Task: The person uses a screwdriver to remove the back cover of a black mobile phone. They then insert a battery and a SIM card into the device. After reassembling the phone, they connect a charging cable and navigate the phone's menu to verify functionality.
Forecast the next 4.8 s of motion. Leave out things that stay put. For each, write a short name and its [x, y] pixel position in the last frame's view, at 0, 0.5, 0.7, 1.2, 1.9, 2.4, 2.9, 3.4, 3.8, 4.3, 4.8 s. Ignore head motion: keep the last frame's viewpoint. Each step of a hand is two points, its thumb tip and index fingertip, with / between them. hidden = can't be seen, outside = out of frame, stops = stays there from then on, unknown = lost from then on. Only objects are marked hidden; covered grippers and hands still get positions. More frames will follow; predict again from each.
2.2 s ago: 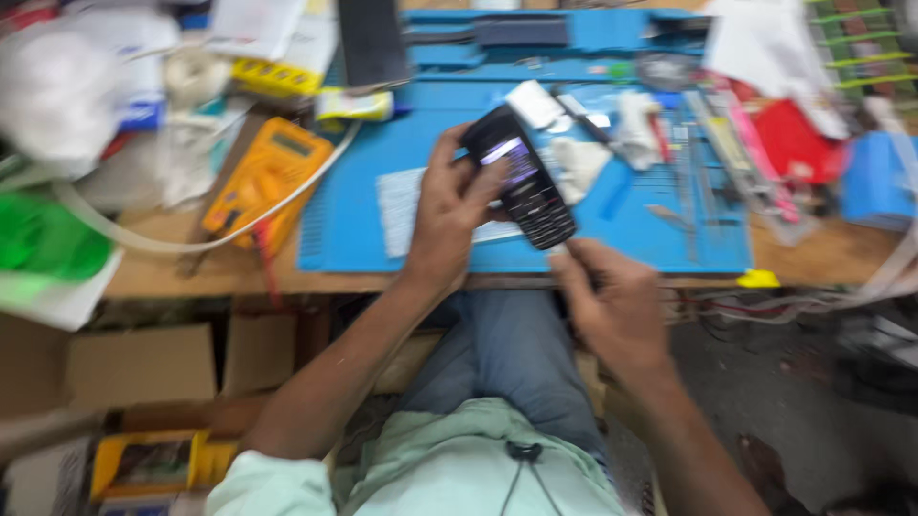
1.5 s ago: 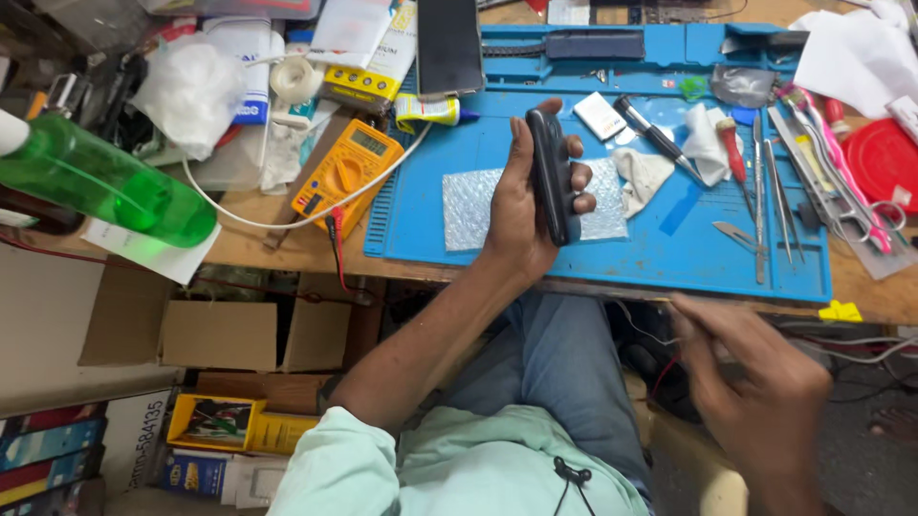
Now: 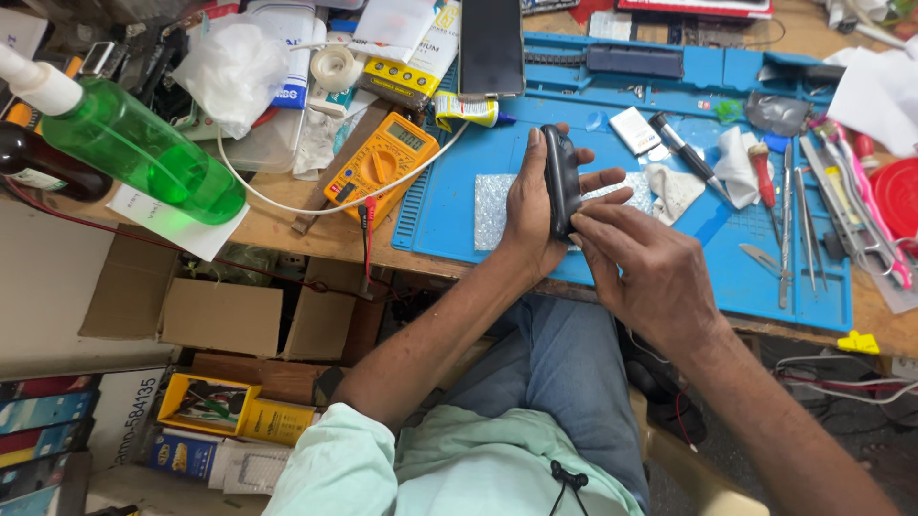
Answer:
black keypad mobile phone: [562, 182] [572, 195] [581, 196] [584, 199] [576, 199] [578, 198] [577, 163] [536, 212] [553, 214] [536, 218] [543, 222]
black phone back cover: [568, 182] [576, 192] [585, 193] [605, 190] [679, 190] stops
black phone battery: hidden hidden hidden hidden [577, 226] [584, 224] [742, 216] [720, 223] stops
red-handled screwdriver: [765, 181] [765, 181] [765, 181] [765, 181] [765, 181] [765, 181] [765, 181] [724, 171] [734, 118] [477, 175] [476, 186]
left hand: [528, 133]/[567, 129] [555, 147]/[568, 129] [574, 155]/[578, 128] [610, 171]/[590, 124] [536, 149]/[604, 130] [538, 151]/[585, 128] [552, 164]/[535, 106] [512, 245]/[510, 182] [509, 246]/[515, 181] [510, 242]/[517, 191] [512, 239]/[522, 192]
right hand: [581, 240]/[574, 217] [590, 252]/[587, 222] [596, 250]/[593, 219] [615, 247]/[629, 170] [610, 226]/[604, 188] [584, 248]/[580, 190] [776, 201]/[776, 189] [725, 178]/[744, 155] [715, 148]/[748, 102] [519, 199]/[526, 148] [507, 212]/[510, 172]

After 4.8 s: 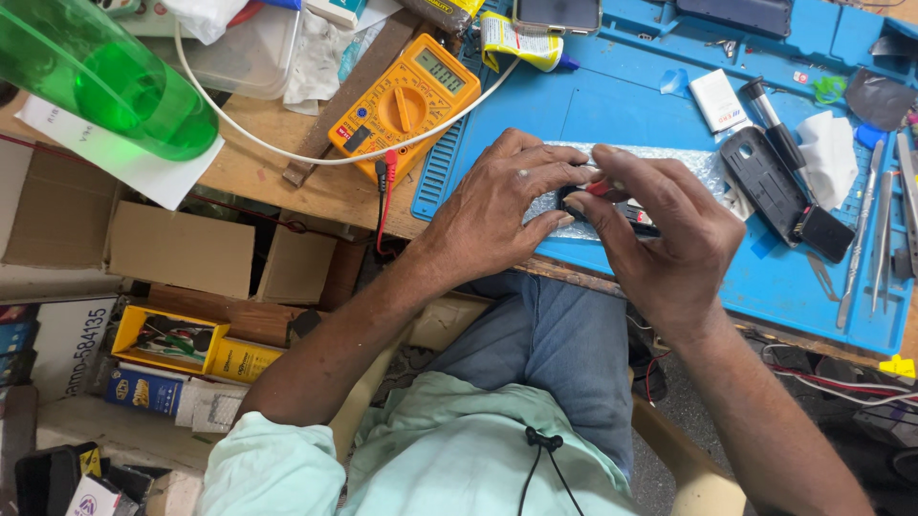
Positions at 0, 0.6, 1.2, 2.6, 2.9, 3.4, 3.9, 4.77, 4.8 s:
red-handled screwdriver: [600, 188] [607, 181] [591, 184] [610, 192] [589, 176] [619, 182] [704, 135] [655, 132] [652, 132]
left hand: [566, 222]/[592, 166] [573, 199]/[592, 179] [586, 200]/[562, 188] [412, 113]/[399, 98] [546, 195]/[562, 130] [566, 206]/[594, 135] [577, 206]/[590, 161] [568, 229]/[590, 119] [569, 227]/[588, 120]
right hand: [579, 196]/[604, 149] [580, 194]/[587, 142] [593, 191]/[583, 136] [592, 183]/[590, 119] [578, 187]/[575, 116] [594, 194]/[608, 119] [659, 138]/[748, 45] [620, 142]/[671, 61] [617, 143]/[664, 62]

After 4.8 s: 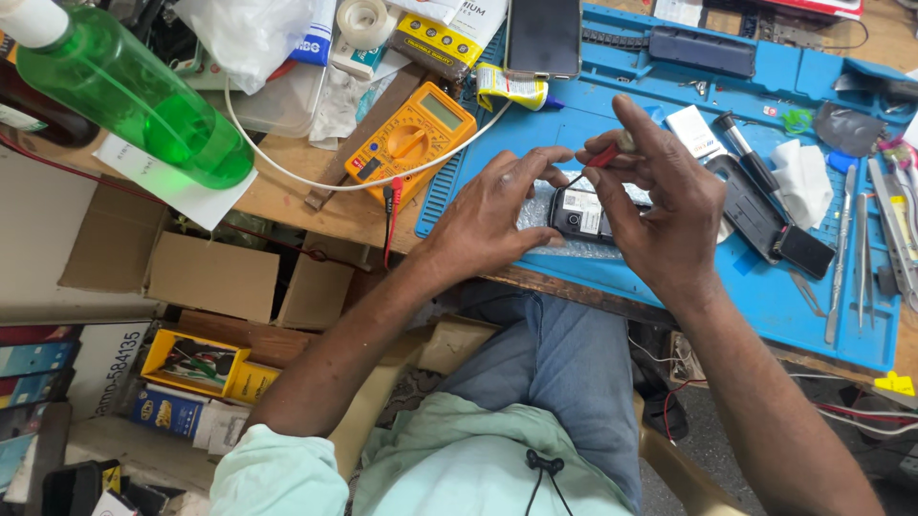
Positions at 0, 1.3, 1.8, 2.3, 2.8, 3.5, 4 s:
red-handled screwdriver: [601, 158] hidden hidden hidden [582, 150] [573, 163] [608, 141]
left hand: [557, 247]/[569, 153] [561, 245]/[551, 176] [554, 248]/[550, 164] [553, 250]/[542, 172] [546, 252]/[548, 177] [548, 251]/[547, 168] [548, 237]/[550, 182]
right hand: [592, 171]/[622, 104] [582, 175]/[585, 108] [584, 172]/[588, 99] [580, 173]/[580, 102] [583, 168]/[582, 102] [575, 184]/[577, 117] [603, 158]/[628, 85]

